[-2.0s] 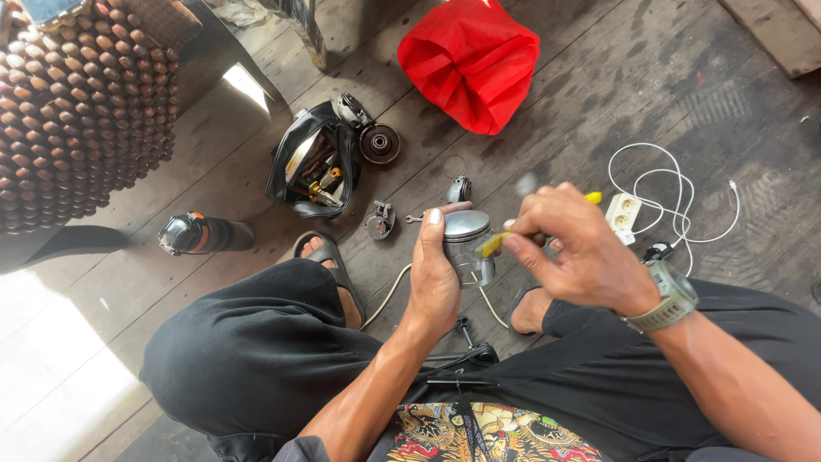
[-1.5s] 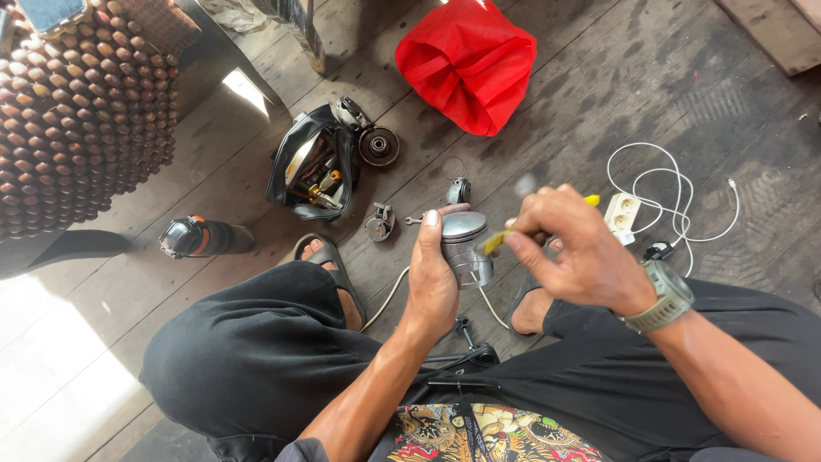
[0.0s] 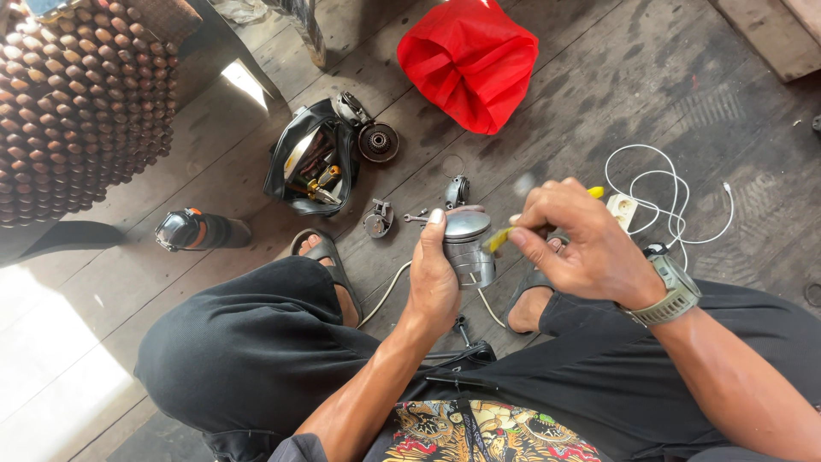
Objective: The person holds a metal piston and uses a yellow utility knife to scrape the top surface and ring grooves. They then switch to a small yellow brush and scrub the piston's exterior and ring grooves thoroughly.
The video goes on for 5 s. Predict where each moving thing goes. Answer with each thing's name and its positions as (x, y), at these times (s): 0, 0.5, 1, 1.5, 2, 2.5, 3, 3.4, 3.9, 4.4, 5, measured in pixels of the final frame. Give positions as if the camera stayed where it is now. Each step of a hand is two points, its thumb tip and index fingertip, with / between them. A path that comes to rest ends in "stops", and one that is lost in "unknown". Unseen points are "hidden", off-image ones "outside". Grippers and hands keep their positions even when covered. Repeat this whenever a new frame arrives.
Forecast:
small yellow brush: (503, 237) (499, 239) (508, 228) (504, 238) (501, 252) (509, 231) (490, 258) (502, 237) (485, 265) (498, 244) (486, 263)
left hand: (436, 215)/(478, 208) (430, 214)/(467, 204) (429, 212)/(473, 203) (428, 219)/(460, 195) (447, 217)/(465, 188) (447, 215)/(469, 191) (440, 219)/(464, 201) (440, 218)/(462, 202) (440, 220)/(459, 201) stops
right hand: (507, 230)/(521, 240) (506, 232)/(519, 244) (517, 219)/(530, 231) (511, 230)/(524, 242) (510, 246)/(517, 248) (519, 226)/(533, 231) (495, 254)/(510, 261) (510, 232)/(524, 242) (491, 262)/(510, 270) (508, 238)/(521, 248) (495, 256)/(509, 265)

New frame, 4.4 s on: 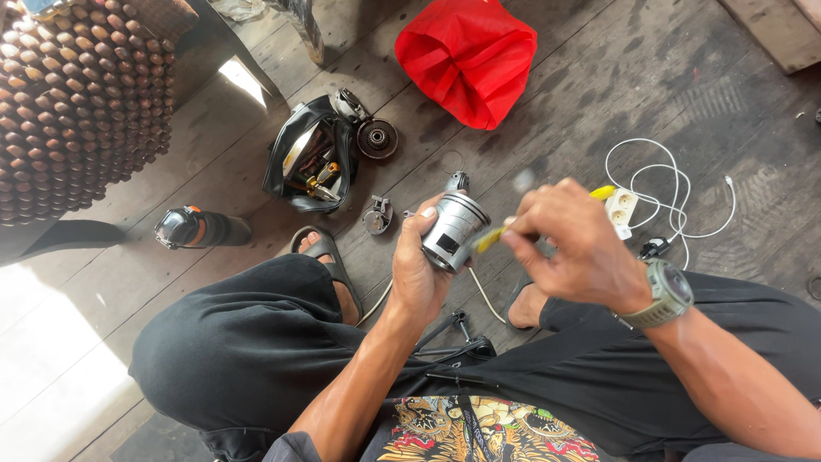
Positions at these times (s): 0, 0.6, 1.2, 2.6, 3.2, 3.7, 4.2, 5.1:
small yellow brush: (494, 237) (481, 257) (485, 249) (494, 235) (499, 223) (484, 248) (499, 224) (499, 229)
right hand: (504, 231)/(517, 241) (491, 249)/(506, 258) (495, 242)/(506, 253) (503, 231)/(514, 241) (506, 220)/(520, 227) (493, 244)/(504, 253) (507, 222)/(519, 229) (508, 226)/(519, 233)

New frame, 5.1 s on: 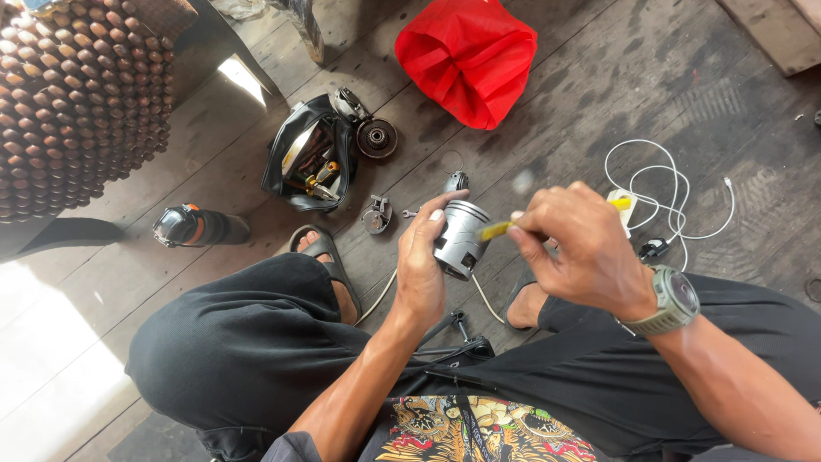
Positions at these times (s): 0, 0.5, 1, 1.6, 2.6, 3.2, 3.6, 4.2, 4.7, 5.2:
small yellow brush: (499, 230) (486, 256) (502, 228) (494, 240) (479, 253) (474, 265) (478, 252) (474, 264) (487, 240) (479, 258)
right hand: (509, 226)/(520, 234) (496, 253)/(508, 263) (513, 225)/(524, 235) (505, 239)/(516, 248) (493, 251)/(504, 258) (485, 262)/(498, 269) (492, 249)/(505, 258) (485, 262)/(497, 267) (498, 241)/(509, 244) (492, 257)/(503, 262)

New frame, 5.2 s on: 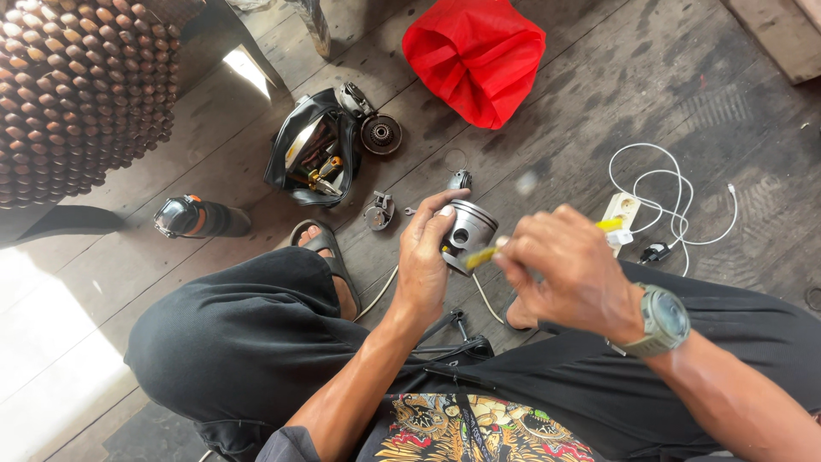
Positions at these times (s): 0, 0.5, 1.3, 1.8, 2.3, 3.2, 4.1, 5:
silver metal piston: (468, 236) (467, 235) (466, 236) (466, 237) (464, 234) (460, 231) (481, 229) (485, 232)
small yellow brush: (485, 257) (495, 237) (482, 259) (497, 235) (485, 255) (494, 235) (523, 219) (515, 230)
left hand: (447, 213)/(462, 195) (447, 212)/(463, 193) (441, 211)/(463, 193) (443, 212)/(463, 194) (440, 208)/(461, 189) (432, 209)/(452, 183) (523, 260)/(468, 187) (518, 260)/(472, 190)
right hand: (498, 256)/(509, 261) (505, 241)/(519, 247) (493, 261)/(504, 264) (506, 237)/(520, 243) (494, 259)/(509, 264) (503, 239)/(514, 254) (535, 223)/(543, 223) (527, 226)/(535, 225)

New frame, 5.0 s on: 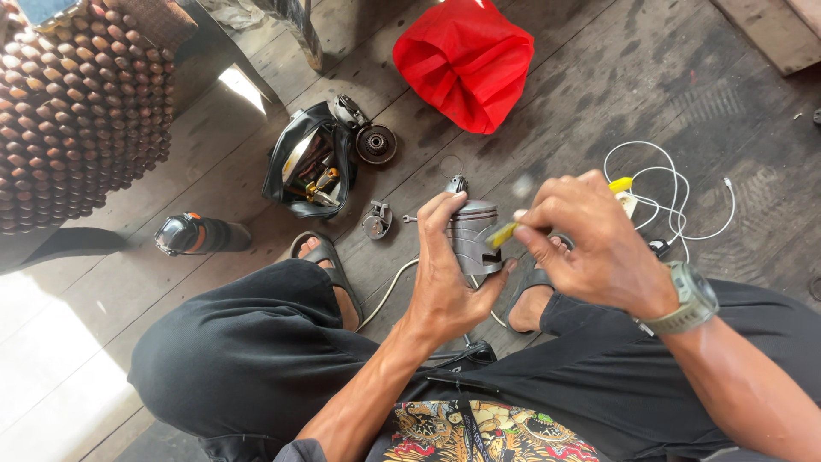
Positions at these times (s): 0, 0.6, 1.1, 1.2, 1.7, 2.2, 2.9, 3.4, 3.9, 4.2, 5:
small yellow brush: (505, 234) (498, 243) (510, 224) (497, 244) (502, 232) (507, 228) (499, 238) (509, 230) (575, 196) (531, 222) (501, 238)
left hand: (510, 263)/(461, 196) (510, 267)/(466, 196) (512, 266)/(467, 196) (509, 267)/(465, 197) (511, 264)/(466, 200) (504, 259)/(460, 203) (506, 260)/(467, 205) (507, 258)/(462, 204) (525, 283)/(469, 200) (513, 277)/(466, 197) (504, 273)/(450, 206)
right hand: (517, 229)/(525, 228) (508, 238)/(516, 233) (523, 219)/(533, 219) (506, 240)/(516, 235) (515, 228)/(523, 228) (518, 226)/(530, 233) (514, 234)/(518, 235) (521, 226)/(533, 231) (587, 198)/(587, 190) (545, 224)/(558, 217) (510, 235)/(527, 239)

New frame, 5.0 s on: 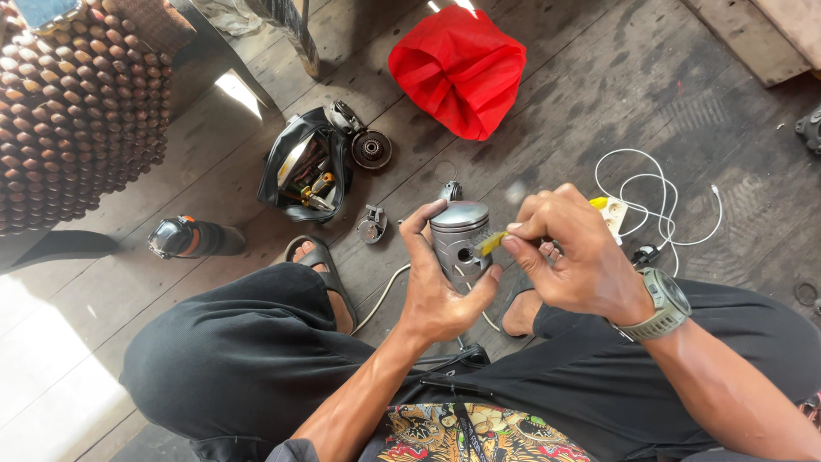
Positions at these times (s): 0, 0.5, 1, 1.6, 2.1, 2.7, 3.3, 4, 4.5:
small yellow brush: (494, 241) (505, 225) (500, 236) (497, 236) (521, 213) (496, 228) (474, 243) (475, 253) (479, 254)
left hand: (497, 276)/(444, 210) (487, 271)/(431, 206) (498, 277)/(442, 214) (493, 273)/(440, 208) (499, 287)/(450, 201) (490, 257)/(448, 195) (488, 257)/(435, 208) (490, 265)/(439, 212) (491, 266)/(443, 214)
right hand: (503, 239)/(519, 242) (512, 221)/(531, 225) (506, 233)/(526, 237) (502, 235)/(522, 241) (536, 214)/(550, 216) (509, 225)/(521, 224) (485, 236)/(507, 250) (482, 246)/(505, 262) (487, 249)/(507, 264)

